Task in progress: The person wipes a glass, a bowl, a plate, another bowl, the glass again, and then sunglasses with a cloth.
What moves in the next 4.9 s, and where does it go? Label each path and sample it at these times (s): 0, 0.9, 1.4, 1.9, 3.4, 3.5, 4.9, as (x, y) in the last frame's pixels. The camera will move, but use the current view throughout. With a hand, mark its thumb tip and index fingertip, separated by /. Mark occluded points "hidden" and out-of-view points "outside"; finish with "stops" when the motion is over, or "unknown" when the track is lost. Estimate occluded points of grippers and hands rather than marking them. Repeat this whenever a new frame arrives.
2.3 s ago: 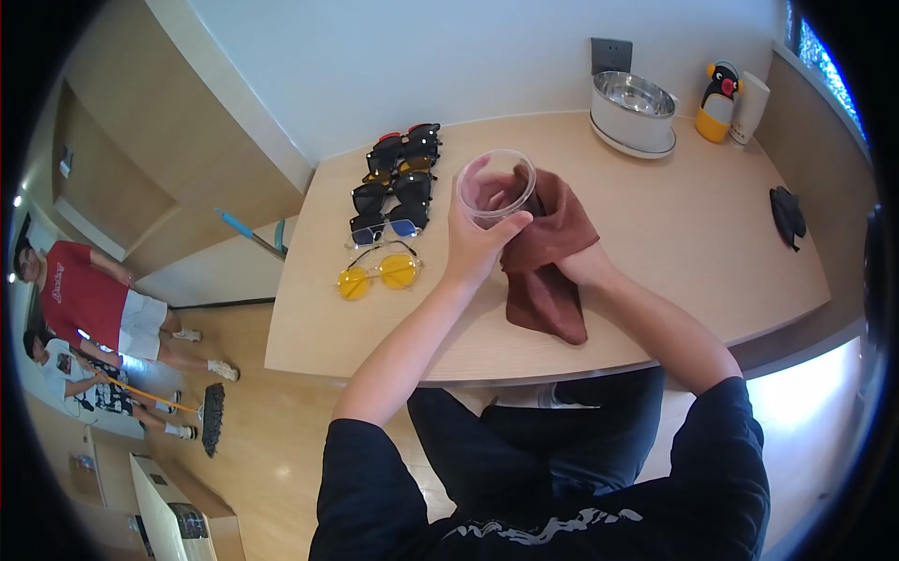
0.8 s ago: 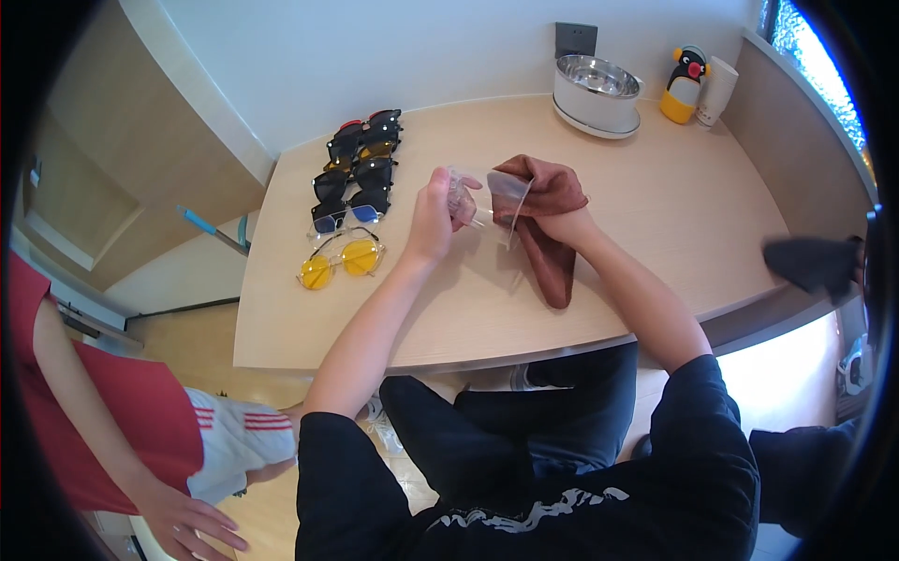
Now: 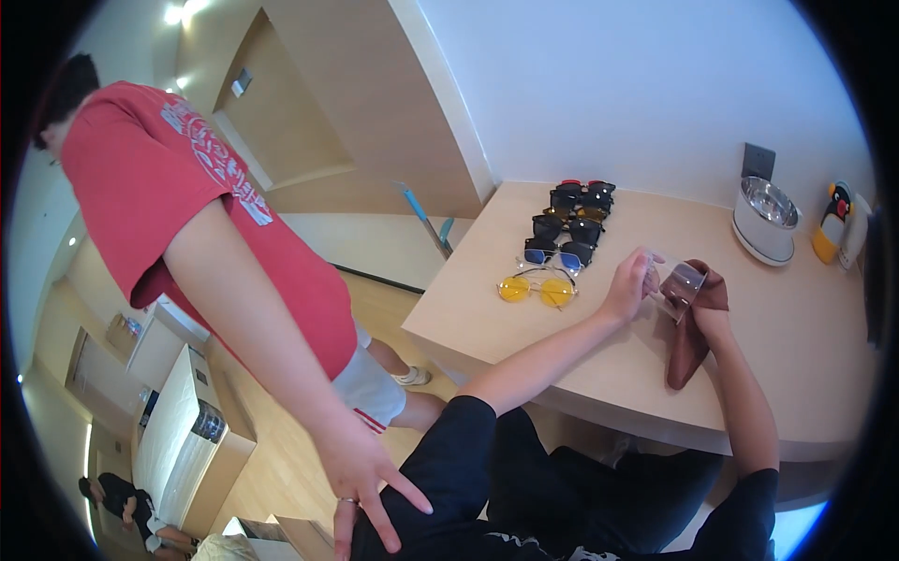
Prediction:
clear glass: (671, 283) (671, 292) (652, 269) (678, 257) (664, 285) (663, 278) (819, 229)
reddish-brown cloth: (692, 311) (691, 321) (684, 307) (687, 310) (682, 294) (682, 294) (794, 393)
left hand: (641, 250)/(661, 264) (640, 253)/(658, 266) (640, 236)/(650, 256) (639, 239)/(652, 230) (649, 243)/(664, 250) (648, 245)/(660, 248) (822, 243)/(810, 203)
right hand: (675, 282)/(677, 271) (674, 290)/(671, 273) (666, 291)/(668, 264) (680, 274)/(687, 260) (688, 278)/(701, 245) (685, 280)/(697, 249) (800, 388)/(805, 384)

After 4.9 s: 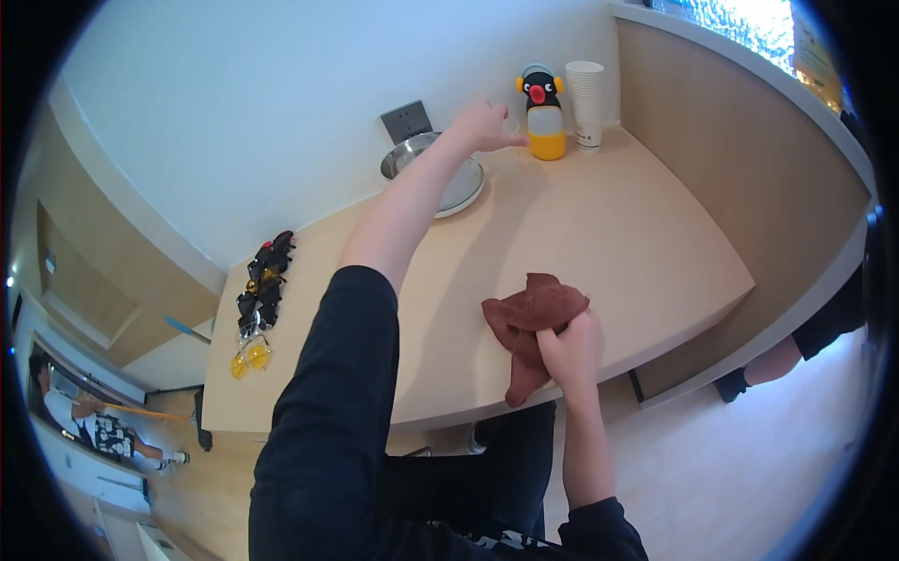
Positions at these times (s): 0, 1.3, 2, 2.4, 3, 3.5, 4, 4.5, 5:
clear glass: (508, 135) (489, 159) stops
reddish-brown cloth: (531, 323) (559, 318) (384, 338) (366, 334) (304, 403) (296, 402) (315, 446) (301, 405) (301, 387)
white handled bowl with steel interior: (428, 168) (429, 173) (347, 280) (329, 281) (251, 331) (258, 338) (272, 367) (260, 349) (241, 356)
left hand: (525, 144)/(500, 115) (429, 200)/(423, 185) (333, 309)/(311, 276) (293, 327)/(292, 288) (205, 386)/(254, 329) (246, 395)/(260, 337) (241, 405)/(265, 336) (222, 383)/(268, 339) (198, 406)/(240, 350)
right hand: (535, 315)/(549, 303) (601, 306)/(595, 286) (373, 326)/(389, 306) (359, 353)/(357, 337) (302, 389)/(284, 369) (289, 391)/(286, 389) (308, 411)/(299, 399) (299, 430)/(282, 414) (305, 429)/(282, 411)

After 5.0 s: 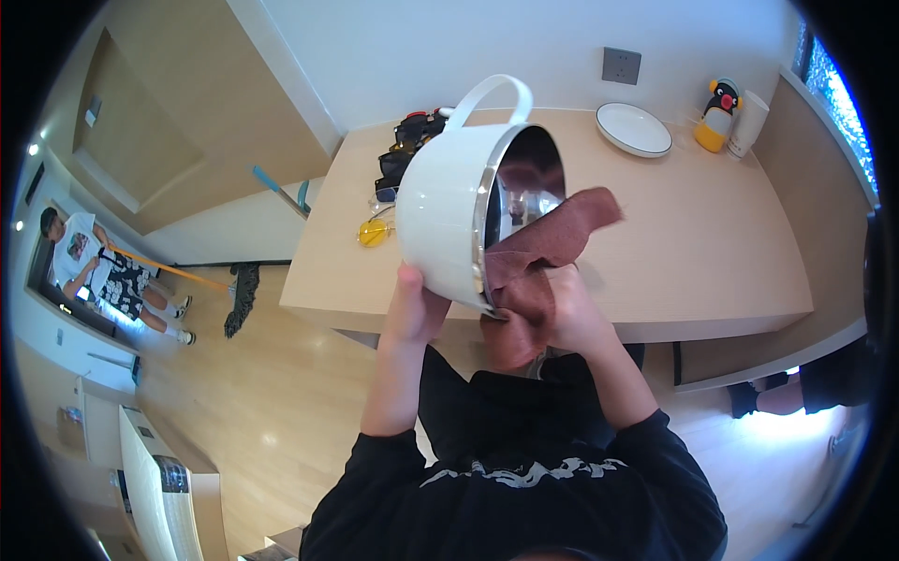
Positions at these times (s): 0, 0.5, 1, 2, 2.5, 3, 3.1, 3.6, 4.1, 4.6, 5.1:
reddish-brown cloth: (534, 266) (557, 312) (510, 304) (567, 276) (548, 298) (539, 286) (559, 262) (587, 253) (509, 352) (576, 305) (567, 273)
white handled bowl with steel interior: (479, 213) (519, 206) (502, 260) (504, 247) (516, 243) (499, 239) (503, 246) (527, 204) (512, 247) (513, 255) (518, 232)
left hand: (401, 266)/(438, 209) (480, 340)/(461, 216) (403, 258)/(458, 238) (424, 233)/(467, 218) (461, 272)/(465, 213) (399, 262)/(445, 218) (408, 248)/(455, 217) (463, 193)/(472, 179) (457, 249)/(455, 214) (439, 253)/(443, 217) (448, 214)/(452, 189)
right hand: (513, 316)/(501, 290) (550, 308)/(551, 284) (499, 361)/(508, 345) (506, 308)/(526, 320) (651, 228)/(574, 197) (505, 391)/(514, 344) (533, 353)/(556, 310) (518, 332)/(520, 278) (514, 352)/(490, 301) (652, 257)/(587, 222) (524, 381)/(535, 318)

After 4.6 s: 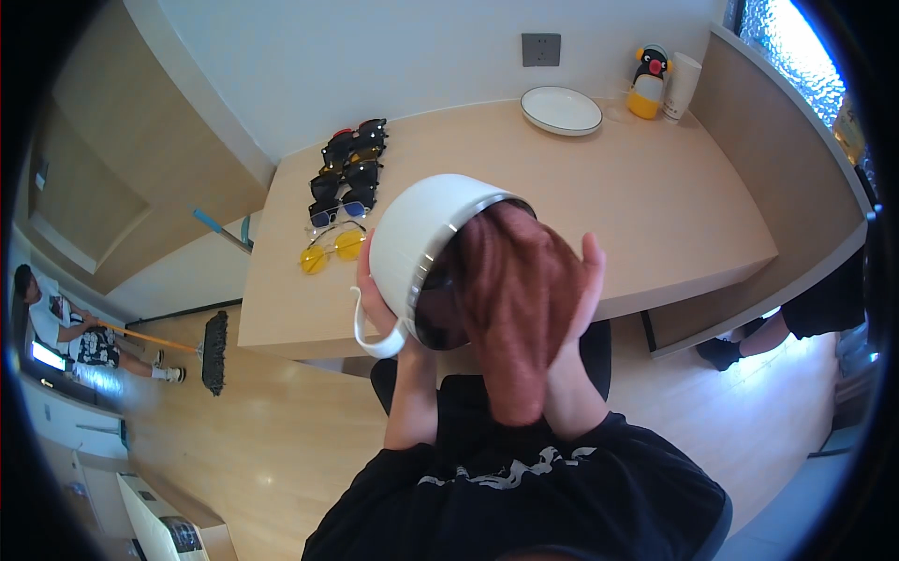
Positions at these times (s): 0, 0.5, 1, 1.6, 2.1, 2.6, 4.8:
reddish-brown cloth: (517, 297) (502, 266) (567, 194) (513, 242) (533, 264) (506, 156) (557, 142)
white handled bowl with steel interior: (447, 258) (451, 234) (467, 193) (443, 216) (465, 201) (458, 105) (456, 98)
left hand: (370, 269)/(372, 232) (373, 229)/(375, 202) (389, 157)/(420, 141) (366, 223)/(383, 197) (421, 256)/(432, 234) (482, 271)/(486, 270) unknown
right hand: (589, 236)/(515, 212) (477, 383)/(478, 317) (503, 295)/(525, 238) (475, 301)/(478, 283) (519, 259)/(512, 256) (468, 128)/(466, 118) (561, 155)/(567, 151)

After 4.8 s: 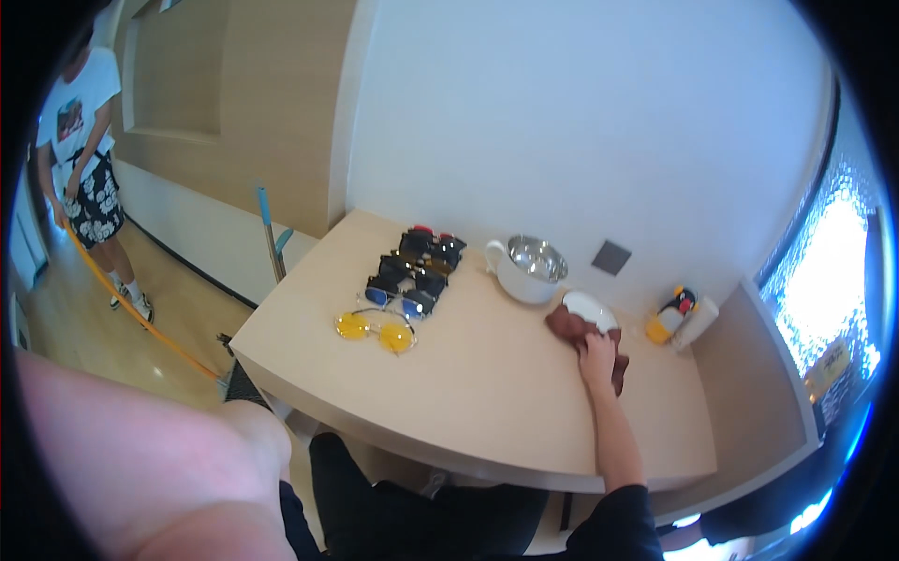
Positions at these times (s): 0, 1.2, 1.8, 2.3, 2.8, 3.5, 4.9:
reddish-brown cloth: (583, 334) (572, 337) (574, 333) (594, 317) (505, 388) (512, 385) (545, 379)
white plate with dark rim: (590, 314) (584, 317) (586, 319) (609, 295) (498, 346) (471, 375) (519, 379)
right hand: (580, 345)/(586, 344) (561, 348)/(566, 342) (567, 347)/(575, 345) (588, 334)/(598, 338) (529, 410)/(533, 383) (531, 370)/(524, 357) (576, 376)/(572, 352)

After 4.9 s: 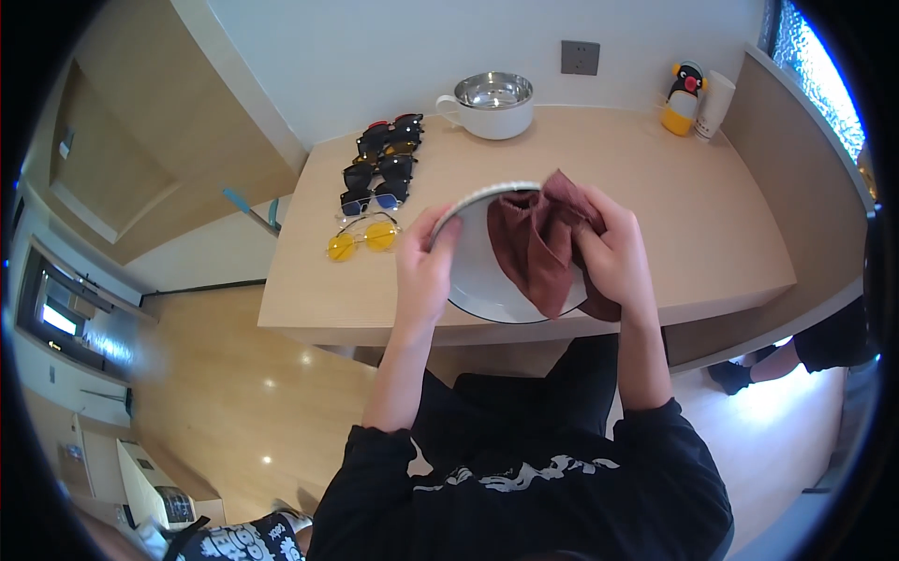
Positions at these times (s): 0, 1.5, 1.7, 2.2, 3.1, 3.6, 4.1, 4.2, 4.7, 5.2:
reddish-brown cloth: (545, 241) (561, 249) (562, 248) (563, 254) (572, 246) (566, 241) (571, 322) (551, 339) (485, 321) (538, 235)
white plate with dark rim: (514, 252) (521, 219) (523, 262) (522, 231) (544, 257) (530, 221) (510, 285) (494, 319) (441, 302) (490, 240)
left hand: (461, 229)/(451, 199) (454, 246)/(454, 226) (461, 234)/(471, 213) (457, 249)/(458, 226) (504, 219)/(509, 206) (469, 227)/(475, 211) (467, 280)/(453, 256) (472, 323)/(459, 292) (358, 330)/(360, 290) (427, 243)/(434, 224)
right hand: (582, 224)/(565, 195) (583, 232)/(592, 207) (588, 220)/(576, 189) (586, 237)/(596, 213) (597, 235)/(584, 203) (595, 227)/(596, 204) (598, 295)/(606, 245) (569, 309)/(563, 270) (509, 271)/(519, 234) (558, 215)/(554, 185)

